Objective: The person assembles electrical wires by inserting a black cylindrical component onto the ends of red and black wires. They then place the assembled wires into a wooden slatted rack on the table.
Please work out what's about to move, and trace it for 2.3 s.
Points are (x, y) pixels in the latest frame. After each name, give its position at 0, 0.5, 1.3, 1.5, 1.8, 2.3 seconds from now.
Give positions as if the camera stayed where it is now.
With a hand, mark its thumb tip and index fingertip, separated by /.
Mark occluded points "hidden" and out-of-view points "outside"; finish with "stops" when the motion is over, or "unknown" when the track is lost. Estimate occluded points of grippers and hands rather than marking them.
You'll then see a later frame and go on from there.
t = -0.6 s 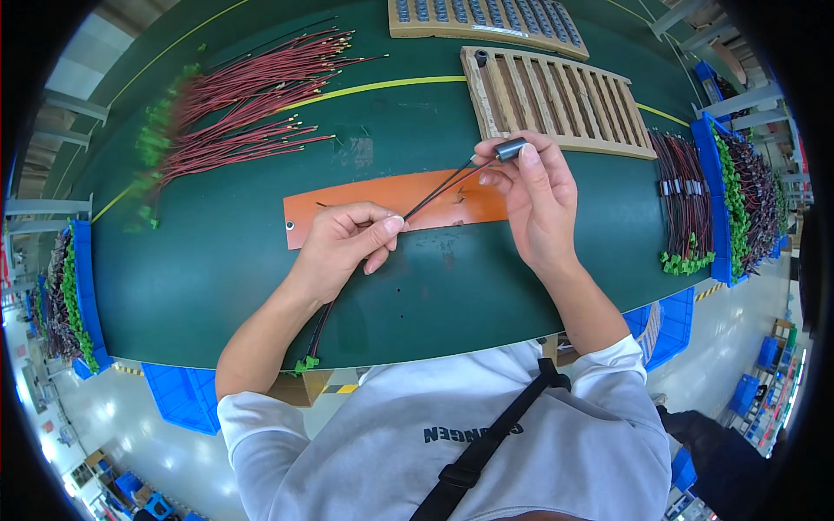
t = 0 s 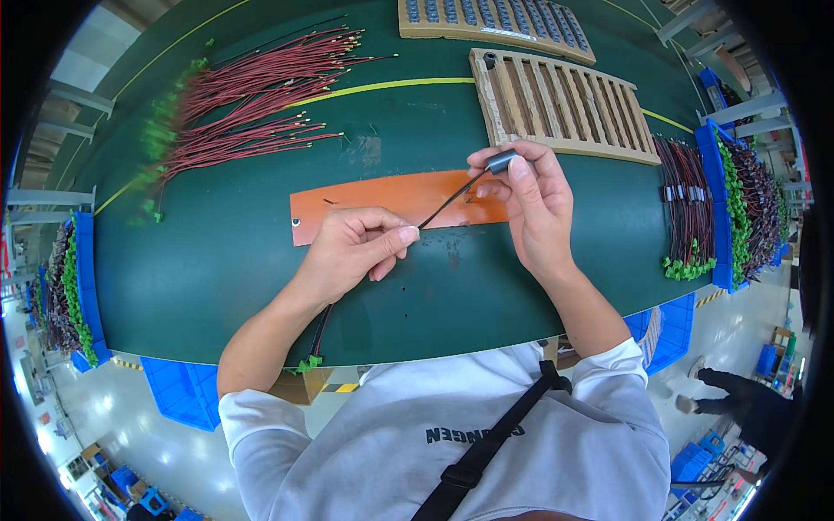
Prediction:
black cylindrical ferrite sleeve: (500, 160) (498, 165) (497, 170) (495, 172) (469, 186) (461, 196)
right hand: (519, 163)/(507, 147) (517, 163)/(501, 151) (515, 163)/(496, 155) (511, 167)/(495, 157) (481, 186)/(477, 142) (474, 194)/(458, 152)

